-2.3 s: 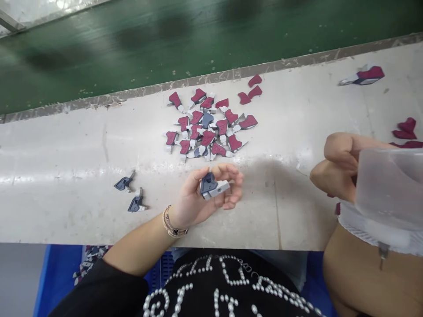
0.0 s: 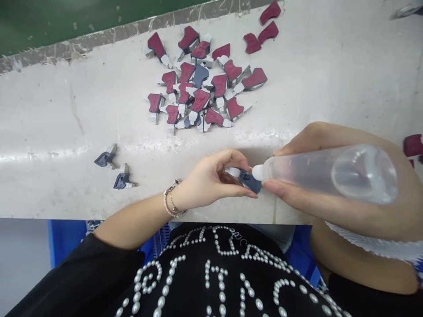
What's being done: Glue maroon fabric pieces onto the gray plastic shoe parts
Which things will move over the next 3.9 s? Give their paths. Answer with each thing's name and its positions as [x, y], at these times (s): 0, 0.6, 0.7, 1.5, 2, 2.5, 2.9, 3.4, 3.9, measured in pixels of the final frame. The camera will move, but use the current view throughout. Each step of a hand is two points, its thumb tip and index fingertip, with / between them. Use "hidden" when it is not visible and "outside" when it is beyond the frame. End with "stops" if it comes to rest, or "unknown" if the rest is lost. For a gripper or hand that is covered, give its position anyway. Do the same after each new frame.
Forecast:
clear glue bottle with needle tip: [330, 173] [331, 184] [331, 185] [347, 170] [343, 167] [326, 172] [317, 176] [346, 170] [416, 116]
gray and white plastic shoe part: [248, 180] [247, 180] [243, 176] [242, 173] [242, 175] [242, 175] [240, 174] [242, 173] [239, 174]
left hand: [259, 199]/[247, 171] [256, 198]/[248, 172] [254, 195]/[246, 170] [249, 191]/[241, 168] [250, 196]/[241, 170] [248, 191]/[241, 170] [248, 190]/[242, 171] [248, 190]/[242, 167] [248, 192]/[237, 170]
right hand: [261, 176]/[286, 173] [260, 193]/[295, 187] [261, 192]/[294, 188] [269, 177]/[299, 180] [268, 173]/[292, 176] [261, 177]/[284, 176] [264, 184]/[280, 177] [286, 178]/[299, 176] [406, 121]/[328, 94]

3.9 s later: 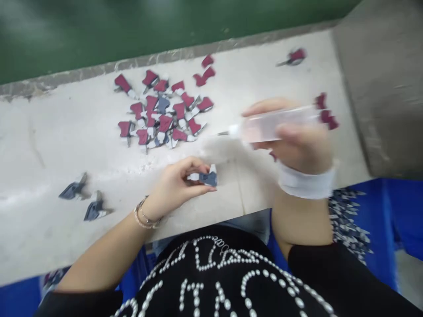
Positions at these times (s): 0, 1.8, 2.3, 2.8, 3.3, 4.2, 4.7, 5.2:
clear glue bottle with needle tip: [278, 124] [219, 153] stops
gray and white plastic shoe part: [207, 178] [202, 208] [216, 199] [216, 203] [219, 210] [223, 225] [231, 240] [232, 244]
maroon fabric piece: hidden [228, 195] [223, 215] [220, 204] [223, 211] [227, 228] [234, 248] [235, 254]
left hand: [216, 191]/[205, 175] [224, 209]/[208, 199] [222, 207]/[215, 199] [230, 212]/[220, 203] [229, 220]/[223, 210] [231, 233]/[225, 231] [235, 252]/[239, 237] [233, 251]/[240, 246]
right hand: [266, 128]/[240, 115] [226, 193]/[222, 187] [227, 221]/[232, 208] [224, 210]/[232, 202] [222, 221]/[219, 203] [233, 229]/[218, 214] [242, 247]/[232, 238] [242, 252]/[234, 245]

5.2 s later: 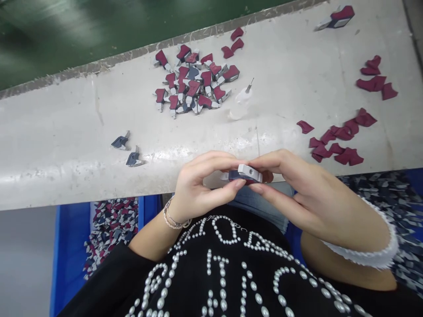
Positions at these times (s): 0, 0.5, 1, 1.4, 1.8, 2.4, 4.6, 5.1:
gray and white plastic shoe part: [244, 173] [243, 169] [245, 172] [243, 175] [240, 177] [208, 158] hidden hidden
maroon fabric piece: [246, 181] [247, 177] [245, 178] [244, 182] [242, 182] [208, 160] hidden hidden
left hand: [244, 182]/[252, 168] [243, 176]/[246, 162] [249, 186]/[246, 171] [250, 191]/[240, 180] [250, 193]/[251, 187] [218, 166]/[223, 168] unknown
right hand: [253, 183]/[246, 176] [252, 179]/[244, 180] [255, 181]/[248, 173] [259, 188]/[242, 173] [259, 184]/[240, 186] unknown

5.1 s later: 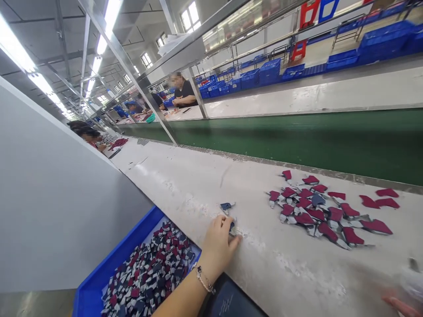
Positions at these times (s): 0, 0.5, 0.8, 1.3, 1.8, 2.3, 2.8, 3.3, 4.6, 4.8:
gray and white plastic shoe part: [232, 229] [316, 259] [376, 284] [372, 291] [377, 297] [375, 293] [374, 292] [375, 291] [376, 298] [376, 298]
left hand: [239, 236]/[235, 221] [353, 295]/[325, 271] outside/[385, 290] outside/[384, 302] outside/[383, 300] outside/[384, 297] outside/[381, 296] outside/[385, 297] outside/[384, 303] outside/[385, 305]

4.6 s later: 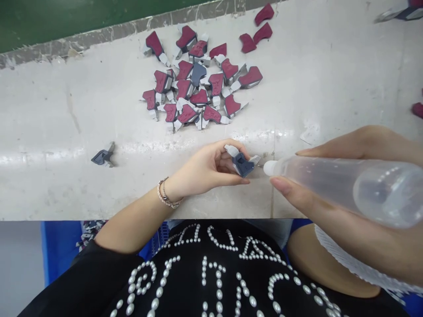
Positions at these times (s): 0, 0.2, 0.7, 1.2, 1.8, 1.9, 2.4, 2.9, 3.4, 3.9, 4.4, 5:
clear glue bottle with needle tip: [354, 187] [344, 184] [323, 179] outside [284, 130] [280, 127] [269, 130] stops
gray and white plastic shoe part: [242, 163] [242, 164] [241, 165] [238, 164] [242, 172] [241, 177] [243, 187] [247, 171] [244, 163] stops
maroon fabric piece: [422, 148] [422, 148] [422, 148] [422, 148] hidden hidden hidden [332, 160] [311, 176] [293, 193] [256, 179] [250, 171]
left hand: [249, 184]/[247, 161] [250, 185]/[248, 162] [248, 187]/[249, 162] [247, 190]/[246, 160] [251, 206]/[246, 168] [250, 214]/[246, 173] [250, 221]/[246, 180] [257, 193]/[250, 165] [255, 182]/[241, 159] [252, 177]/[245, 160] [251, 175]/[243, 162] [253, 179]/[243, 164]
right hand: [277, 177]/[304, 177] [270, 176]/[299, 173] [256, 176]/[293, 173] [349, 146]/[369, 113] [261, 141]/[267, 118] [259, 140]/[266, 118] [291, 144]/[302, 122] [319, 159]/[330, 162] [292, 173]/[286, 172] [278, 181]/[262, 169] [258, 174]/[257, 180] [254, 168]/[262, 172]

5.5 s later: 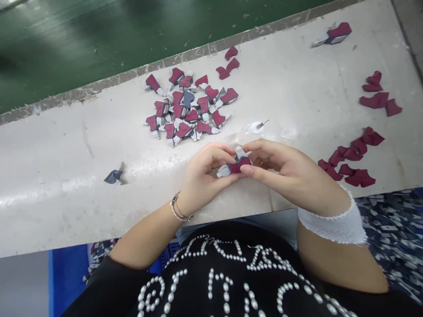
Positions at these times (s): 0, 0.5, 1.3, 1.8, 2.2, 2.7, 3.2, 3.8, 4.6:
gray and white plastic shoe part: [237, 164] [238, 165] [237, 164] [240, 170] [238, 170] [244, 175] [240, 172] stops
maroon fabric piece: [239, 166] [240, 168] [239, 166] [242, 176] [239, 176] hidden hidden hidden hidden
left hand: [248, 178]/[236, 163] [249, 184]/[238, 168] [248, 180]/[237, 162] [249, 186]/[238, 178] [250, 185]/[240, 174] [251, 188]/[238, 181] [247, 185]/[235, 182] [247, 183]/[235, 181] [248, 187]/[238, 182]
right hand: [238, 168]/[237, 157] [242, 166]/[241, 168] [247, 163]/[237, 157] [253, 178]/[236, 173] [253, 175]/[234, 169] [249, 184]/[234, 172] [242, 179]/[231, 173] [240, 176]/[230, 168] [239, 177]/[230, 169]

